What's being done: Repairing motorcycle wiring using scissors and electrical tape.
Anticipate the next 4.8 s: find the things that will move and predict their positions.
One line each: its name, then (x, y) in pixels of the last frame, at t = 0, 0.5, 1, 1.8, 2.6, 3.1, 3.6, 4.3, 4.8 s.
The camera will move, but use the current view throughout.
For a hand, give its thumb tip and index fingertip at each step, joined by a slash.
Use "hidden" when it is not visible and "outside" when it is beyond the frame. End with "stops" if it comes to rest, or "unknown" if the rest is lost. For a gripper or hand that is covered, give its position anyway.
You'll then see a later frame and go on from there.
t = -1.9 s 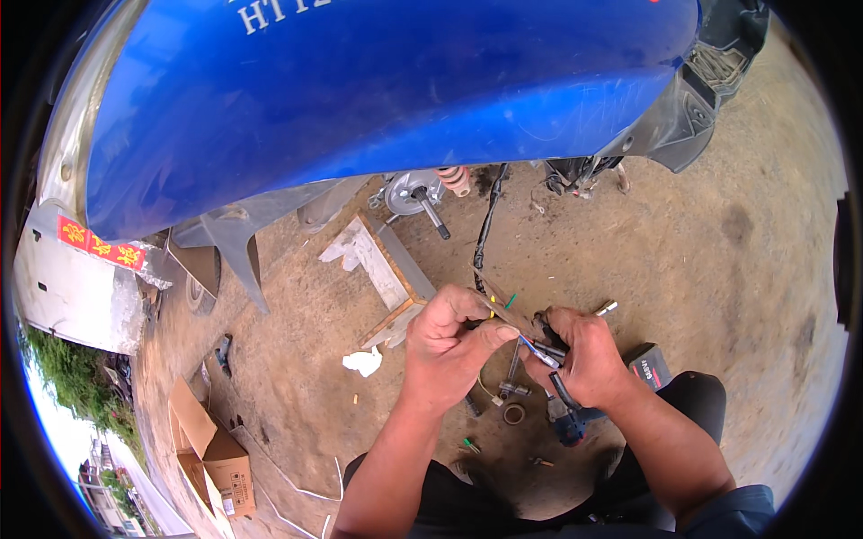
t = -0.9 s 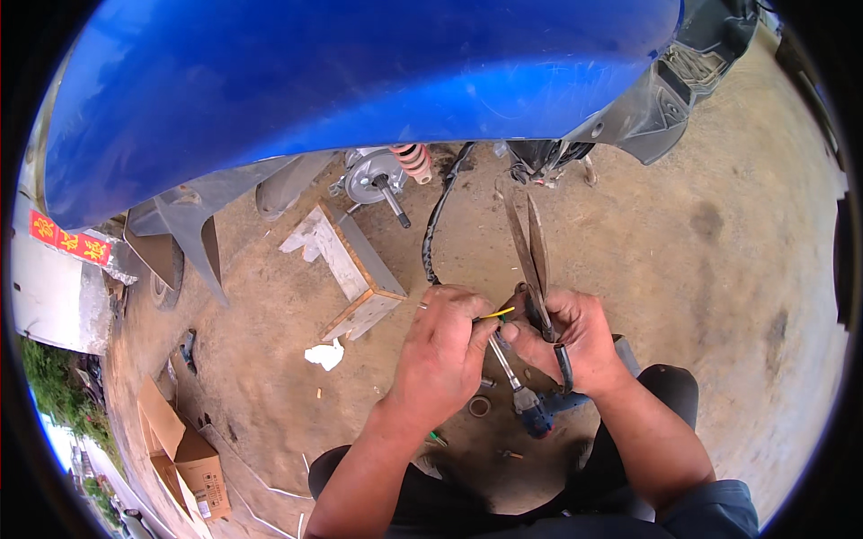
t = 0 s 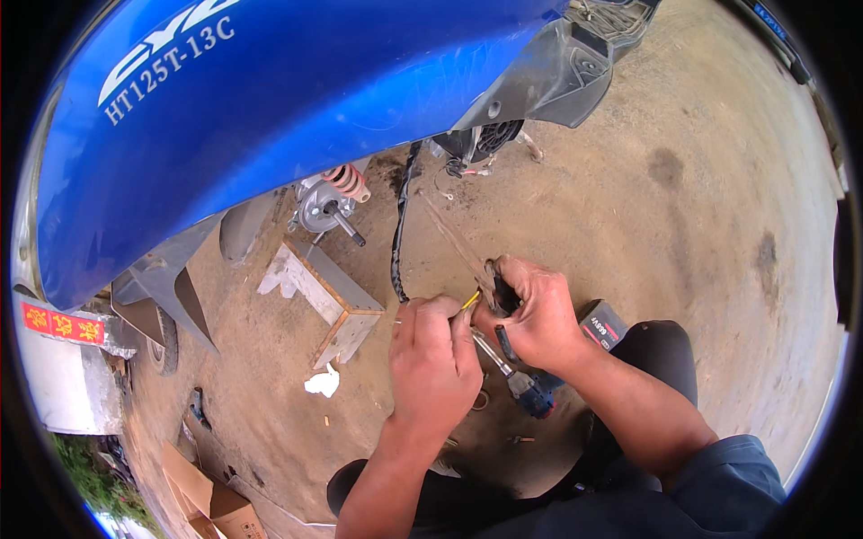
black-handled scissors: (485, 282) (526, 233) (480, 290) (470, 317) (463, 312) (465, 307) (465, 308) (468, 303) (505, 254)
black-sleeved wiring harness: (396, 253) (403, 246) (415, 245) (423, 249) (412, 245) (389, 246) (396, 243) (399, 242) (407, 245)
left hand: (466, 327)/(459, 318) (404, 308)/(413, 297) (416, 317)/(428, 307) (413, 324)/(421, 316) (422, 327)/(423, 309) (425, 329)/(416, 308) (421, 327)/(420, 315) (444, 319)/(437, 312) (446, 304)/(441, 306)
right hand: (498, 286)/(516, 269) (541, 267)/(551, 249) (490, 327)/(503, 304) (486, 346)/(490, 323) (483, 344)/(486, 303) (479, 333)/(481, 286) (482, 334)/(482, 284) (486, 336)/(495, 302) (490, 277)/(514, 286)

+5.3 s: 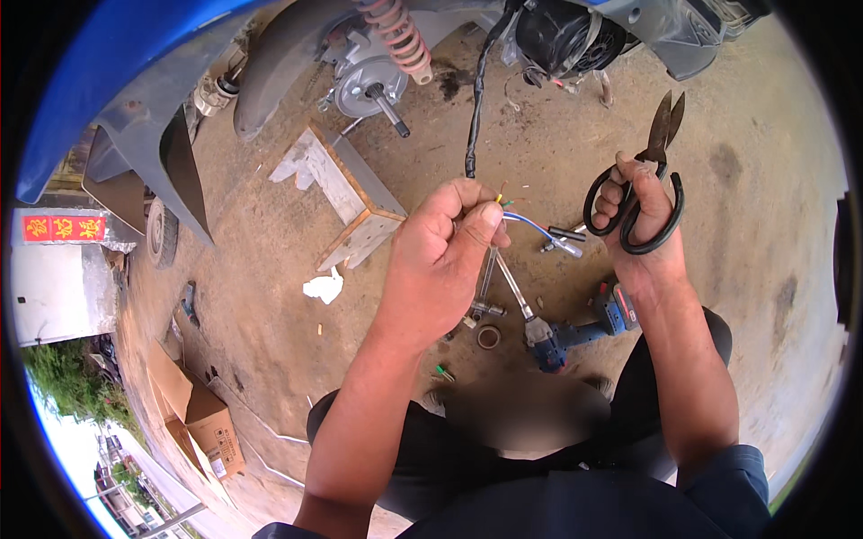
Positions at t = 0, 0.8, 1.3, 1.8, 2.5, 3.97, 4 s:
black-handled scissors: (650, 168) (613, 185) (631, 179) (582, 206) (518, 251) stops
black-sleeved wiring harness: (475, 124) (482, 85) stops
short wire pigtail with white connector: (468, 321) (468, 321) (464, 312) (513, 231) (474, 257) (496, 255) (496, 255)
left hand: (494, 209)/(494, 209) (453, 224)/(454, 214) (452, 294)/(440, 290) (472, 234)/(480, 231) (472, 246)/(482, 249) (475, 263)/(469, 245) (473, 262)/(468, 245)
right hand: (625, 158)/(620, 175) (585, 191)/(568, 202) (601, 185)/(583, 197) (545, 243)/(563, 245) (530, 296)/(537, 253) (533, 291)/(552, 251) (534, 292)/(553, 251)

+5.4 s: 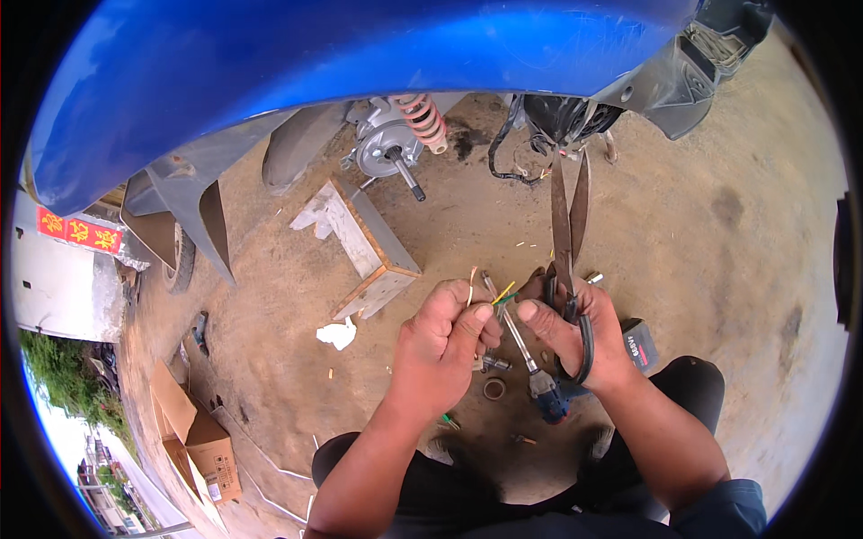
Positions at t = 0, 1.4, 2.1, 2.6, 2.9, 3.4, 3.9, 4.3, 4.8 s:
black-handled scissors: (566, 274) (515, 320) (516, 312) (517, 311) (522, 311) (517, 326) (617, 260) (567, 280) (499, 326)
short wire pigtail with white connector: (488, 310) (481, 319) (474, 313) (479, 323) (479, 327) (471, 327) (438, 296) (438, 290) (455, 295)
left hand: (479, 302)/(482, 303) (483, 313)/(474, 313) (471, 309)/(464, 300) (472, 315)/(471, 297) (485, 321)/(478, 297) (496, 320)/(477, 325) (435, 281)/(441, 291) (447, 290)/(440, 283) (471, 296)/(466, 286)
right hand: (521, 312)/(533, 323) (515, 359)/(533, 319) (513, 353)/(535, 313) (521, 350)/(538, 306) (525, 351)/(544, 315) (515, 361)/(537, 338) (598, 271)/(587, 285) (540, 308)/(554, 322) (487, 362)/(517, 347)

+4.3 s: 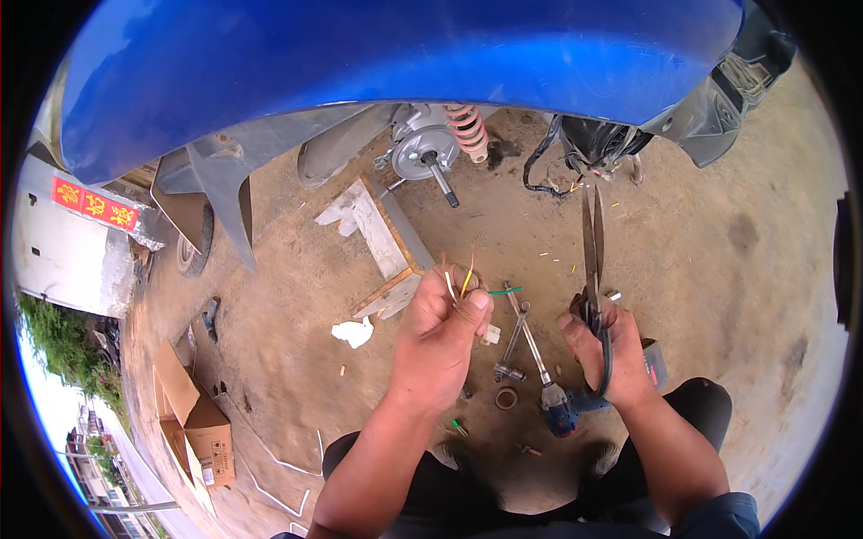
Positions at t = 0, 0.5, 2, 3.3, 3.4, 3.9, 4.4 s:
black-handled scissors: (595, 294) (525, 334) (532, 329) (538, 331) (538, 329) (649, 267) (662, 305)
short wire pigtail with white connector: (475, 294) (489, 300) (500, 317) (499, 323) (494, 330) (507, 289) (494, 284)
left hand: (484, 294)/(477, 287) (505, 302)/(501, 292) (503, 314)/(503, 308) (534, 322)/(503, 322) (534, 319)/(504, 326) (511, 288)/(517, 288) (494, 276)/(507, 273)
right hand: (568, 319)/(578, 333) (511, 368)/(540, 356) (521, 365)/(551, 320) (530, 356)/(556, 337) (531, 353)/(558, 336) (634, 283)/(645, 293) (650, 276)/(653, 261)

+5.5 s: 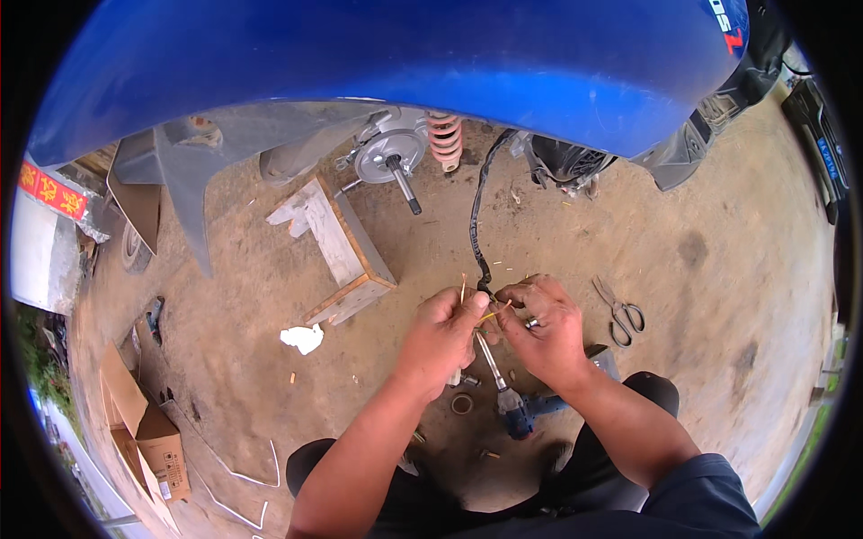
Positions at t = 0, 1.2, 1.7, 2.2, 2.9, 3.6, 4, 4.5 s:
short wire pigtail with white connector: (477, 321) (487, 331) (486, 342) (481, 347) (480, 345) (497, 325) (501, 328) (482, 362)
left hand: (481, 295)/(486, 310) (482, 315)/(467, 304) (485, 324)/(488, 306) (481, 329)/(484, 308) (495, 301)/(496, 301) (495, 329)/(478, 328) (498, 329)/(487, 323) (500, 328)/(501, 326)
right hand: (500, 312)/(504, 298) (503, 323)/(502, 323) (491, 323)/(485, 325) (499, 324)/(494, 328) (508, 319)/(505, 321) (514, 322)/(515, 320) (515, 322)/(517, 330) (521, 334)/(518, 306)

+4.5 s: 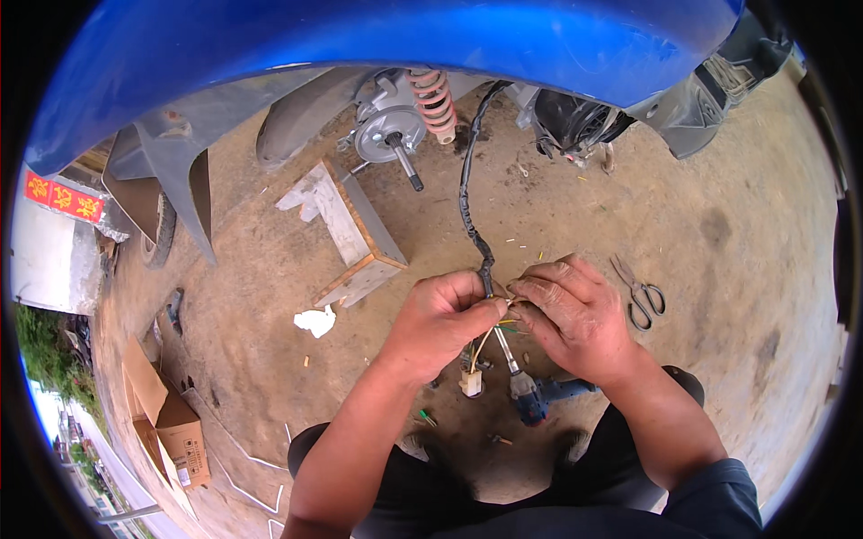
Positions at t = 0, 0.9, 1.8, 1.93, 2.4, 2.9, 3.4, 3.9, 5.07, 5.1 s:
black-sleeved wiring harness: (464, 205) (456, 210) (462, 217) (465, 218) (463, 218) (477, 221) (438, 209) (445, 201) (494, 206) (494, 208)
short wire pigtail with white connector: (481, 344) (477, 352) (483, 361) (484, 362) (509, 322) (498, 373) (497, 331) (506, 296) (514, 309) (514, 311)
left hand: (502, 307)/(503, 305) (499, 314)/(494, 316) (503, 320)/(487, 335) (504, 324)/(488, 339) (500, 330)/(489, 328) (512, 337)/(499, 344) (495, 310)/(483, 315) (486, 313)/(475, 279) (501, 315)/(507, 300) (502, 317)/(507, 302)
right hand: (524, 313)/(519, 283) (536, 318)/(523, 282) (528, 322)/(525, 287) (528, 331)/(522, 307) (528, 316)/(519, 325) (525, 334)/(532, 324) (507, 325)/(509, 313) (523, 310)/(524, 309) (531, 320)/(528, 308) (532, 319)/(529, 305)

